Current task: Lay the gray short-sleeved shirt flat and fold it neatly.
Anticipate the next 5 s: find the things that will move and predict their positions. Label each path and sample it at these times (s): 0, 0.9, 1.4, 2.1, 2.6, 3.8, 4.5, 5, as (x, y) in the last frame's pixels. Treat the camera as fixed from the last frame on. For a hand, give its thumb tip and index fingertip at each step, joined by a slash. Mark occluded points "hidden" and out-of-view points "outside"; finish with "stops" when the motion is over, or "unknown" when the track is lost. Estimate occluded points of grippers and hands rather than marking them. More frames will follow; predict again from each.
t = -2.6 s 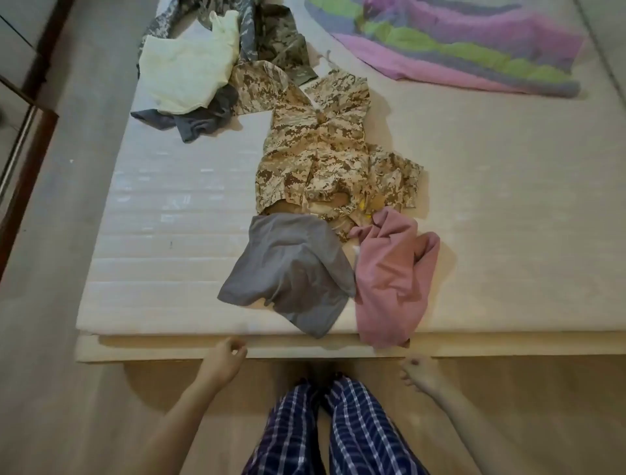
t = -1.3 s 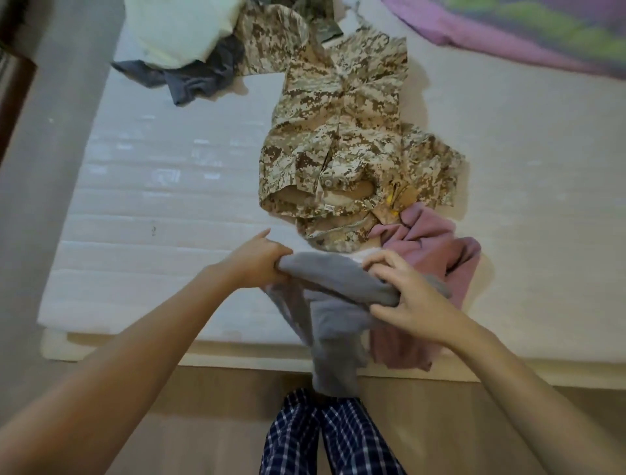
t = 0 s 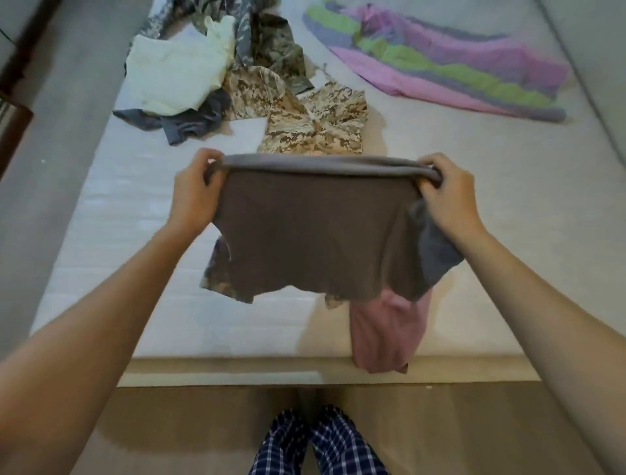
gray short-sleeved shirt with camouflage sleeves: (323, 230) (297, 279) (299, 281) (298, 274) (319, 224) (367, 174) (313, 268) (269, 274)
left hand: (221, 166)/(221, 161) (236, 308)/(236, 290) (273, 250)/(262, 226) (308, 287)/(308, 205) (390, 137)/(379, 125) outside (120, 225)/(156, 241) (190, 168)/(196, 168)
right hand: (420, 179)/(413, 167) (343, 300)/(342, 282) (317, 222)/(311, 198) (320, 263)/(318, 272) (327, 253)/(367, 140) outside (511, 223)/(498, 246) (352, 187)/(362, 186)

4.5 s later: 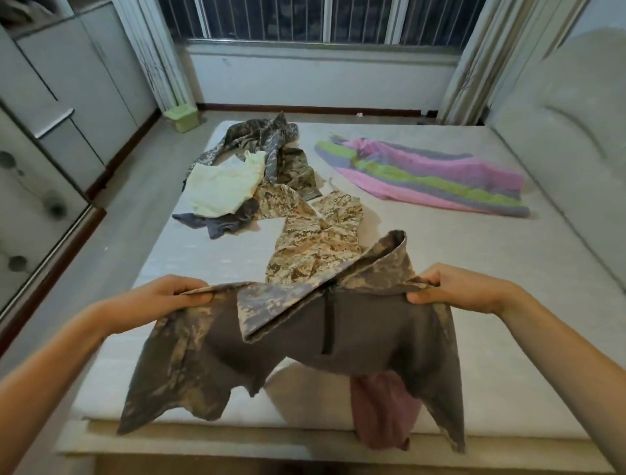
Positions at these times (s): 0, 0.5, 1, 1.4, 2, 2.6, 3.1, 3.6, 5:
gray short-sleeved shirt with camouflage sleeves: (308, 328) (281, 344) (290, 343) (292, 345) (291, 348) (291, 341) (289, 343) (295, 338) (287, 346)
left hand: (217, 297)/(224, 306) (229, 260)/(233, 260) (234, 384)/(225, 375) (234, 390)/(226, 399) (218, 462)/(211, 470) (296, 356)/(292, 334) (297, 357)/(295, 334) (299, 346)/(296, 333) (245, 302)/(232, 307)
right hand: (405, 298)/(406, 312) (346, 273)/(354, 272) (353, 394)/(357, 385) (338, 399)/(351, 391) (342, 455)/(341, 459) (366, 316)/(376, 305) (364, 309)/(370, 291) (378, 295)/(390, 295) (330, 292)/(338, 288)

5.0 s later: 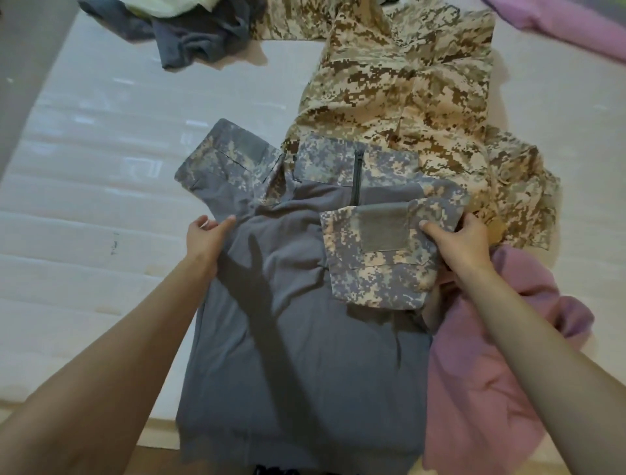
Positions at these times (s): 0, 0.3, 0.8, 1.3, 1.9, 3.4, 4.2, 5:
gray short-sleeved shirt with camouflage sleeves: (313, 304) (308, 308) (227, 397) (157, 286) (168, 280) (150, 265) (139, 268) (168, 284)
left hand: (235, 215)/(211, 219) (230, 191)/(235, 192) outside (39, 294)/(23, 286) (93, 471)/(94, 459) outside outside (81, 253)/(59, 236)
right hand: (420, 221)/(436, 212) (424, 233)/(427, 218) (326, 259)/(306, 246) (253, 216)/(268, 204) (259, 405)/(267, 384) (142, 208)/(171, 181) (123, 202)/(158, 188) (223, 231)/(240, 226)

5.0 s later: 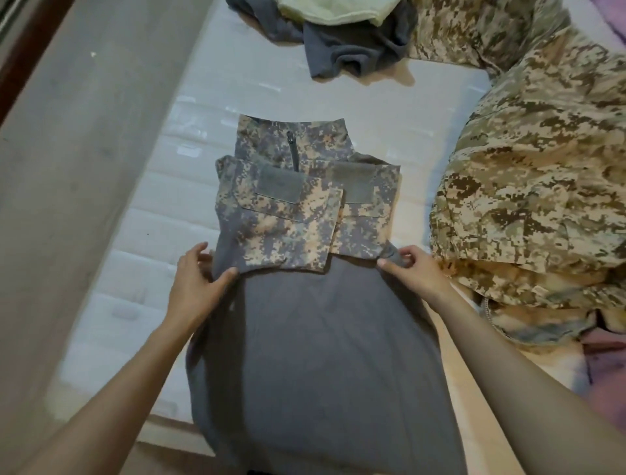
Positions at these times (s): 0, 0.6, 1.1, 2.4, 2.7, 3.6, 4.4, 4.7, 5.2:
gray short-sleeved shirt with camouflage sleeves: (313, 309) (310, 297) (297, 286) (313, 285) (318, 284) (327, 297) (301, 264) (304, 257) (306, 279)
left hand: (235, 268)/(207, 246) (250, 186)/(242, 157) (205, 166)/(191, 160) (313, 187)/(307, 156) (346, 178)/(345, 150) (379, 275)/(376, 240) (301, 132)/(286, 100) (312, 143)/(300, 135) (295, 175)/(312, 160)
right hand: (379, 261)/(392, 257) (330, 197)/(341, 202) (295, 190)/(304, 193) (389, 167)/(394, 143) (413, 306)/(433, 286) (395, 279)/(408, 257) (320, 200)/(334, 173) (320, 203)/(333, 174) (328, 197)/(337, 176)

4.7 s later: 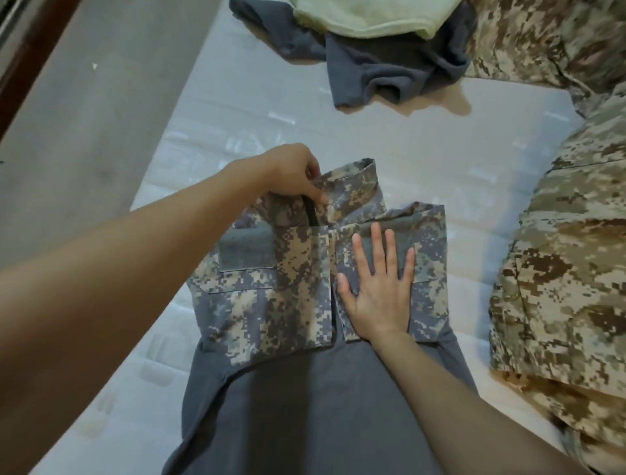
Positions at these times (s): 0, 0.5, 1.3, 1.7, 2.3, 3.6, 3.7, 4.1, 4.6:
gray short-sleeved shirt with camouflage sleeves: (318, 343) (321, 384) (333, 413) (344, 449) outside (333, 424) (332, 423) outside (329, 360)
left hand: (333, 197)/(317, 182) (309, 249)/(332, 228) (271, 264)/(252, 255) (240, 261)/(248, 237) outside/(256, 471) outside outside outside (142, 304)/(158, 290)
right hand: (341, 272)/(359, 233) (352, 270)/(364, 239) (382, 260)/(389, 252) (470, 258)/(449, 232) outside outside outside outside (494, 281)/(478, 265)

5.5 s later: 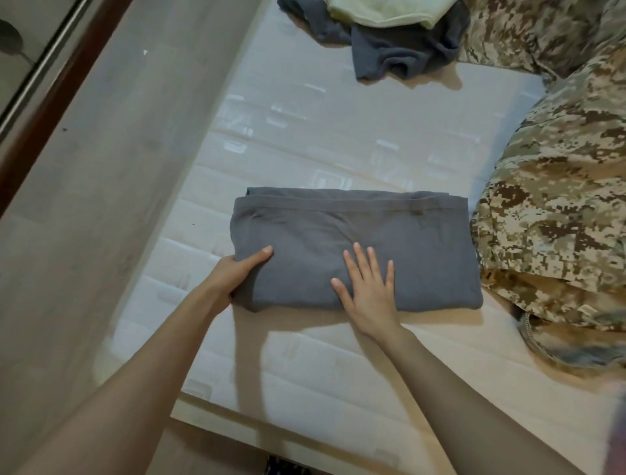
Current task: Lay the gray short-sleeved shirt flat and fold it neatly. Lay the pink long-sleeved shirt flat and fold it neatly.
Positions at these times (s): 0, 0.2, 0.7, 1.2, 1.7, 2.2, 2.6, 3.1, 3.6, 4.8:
gray short-sleeved shirt with camouflage sleeves: (354, 250) (336, 262) (284, 299) (338, 287) (344, 289) (342, 290) (337, 309) (330, 304) (334, 312) (452, 396)
left hand: (270, 250)/(261, 258) (253, 264)/(244, 260) (222, 296)/(217, 287) (316, 325)/(306, 293) (284, 274)/(275, 256) (269, 281)/(259, 290) (281, 293)/(268, 266) (310, 299)/(306, 266) (291, 310)/(276, 301) (510, 462)/(491, 418)
right hand: (335, 279)/(347, 249) (321, 297)/(332, 267) (279, 308)/(280, 301) (371, 279)/(374, 270) (358, 326)/(368, 325) (344, 335)/(360, 323) (377, 317)/(408, 296) (337, 310)/(358, 285) (354, 326)/(383, 320) outside

